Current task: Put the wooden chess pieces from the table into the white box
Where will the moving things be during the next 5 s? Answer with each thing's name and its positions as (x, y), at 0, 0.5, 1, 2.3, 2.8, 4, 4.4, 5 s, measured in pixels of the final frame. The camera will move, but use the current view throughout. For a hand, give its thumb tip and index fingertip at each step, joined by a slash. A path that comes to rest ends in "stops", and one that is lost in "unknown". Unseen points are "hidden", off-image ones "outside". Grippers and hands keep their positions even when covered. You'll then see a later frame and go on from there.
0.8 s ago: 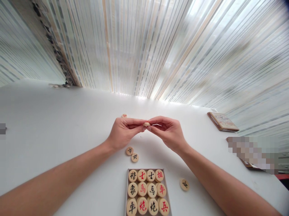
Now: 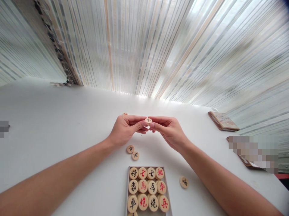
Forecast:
round wooden chess piece with black character: (149, 121) (149, 122) (149, 125) (146, 125) (157, 136) outside outside (132, 213)
left hand: (150, 123)/(150, 119) (152, 127)/(151, 119) (152, 131)/(155, 124) (148, 127)/(147, 124) (154, 138)/(155, 141) (151, 147)/(162, 143) (148, 138)/(156, 132) (123, 106)/(126, 107)
right hand: (148, 125)/(146, 118) (150, 119)/(150, 129) (145, 128)/(151, 131) (145, 127)/(145, 125) (153, 151)/(152, 137) outside outside (173, 128)/(172, 127)

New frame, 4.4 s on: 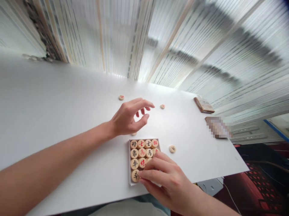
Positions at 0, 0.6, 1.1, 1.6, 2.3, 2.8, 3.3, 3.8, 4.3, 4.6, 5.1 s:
round wooden chess piece with red character: (163, 107) (163, 107) (163, 107) (163, 104) (142, 103) (142, 102) (142, 101) (142, 103) (142, 104) stops
left hand: (146, 114)/(153, 109) (119, 87)/(121, 89) (112, 95)/(115, 93) (116, 96)/(119, 95) (142, 110)/(139, 108) (142, 109)/(143, 107) (143, 108)/(144, 100) (141, 111)/(145, 101) (142, 109)/(147, 105) stops
right hand: (144, 176)/(139, 177) (166, 108)/(164, 108) (158, 100)/(158, 98) (162, 109)/(159, 108) (141, 106)/(139, 105) (140, 107)/(141, 107) (141, 104)/(139, 103) (140, 109)/(138, 107) (139, 108)/(141, 109) (137, 111)/(141, 109) (138, 110)/(141, 109)

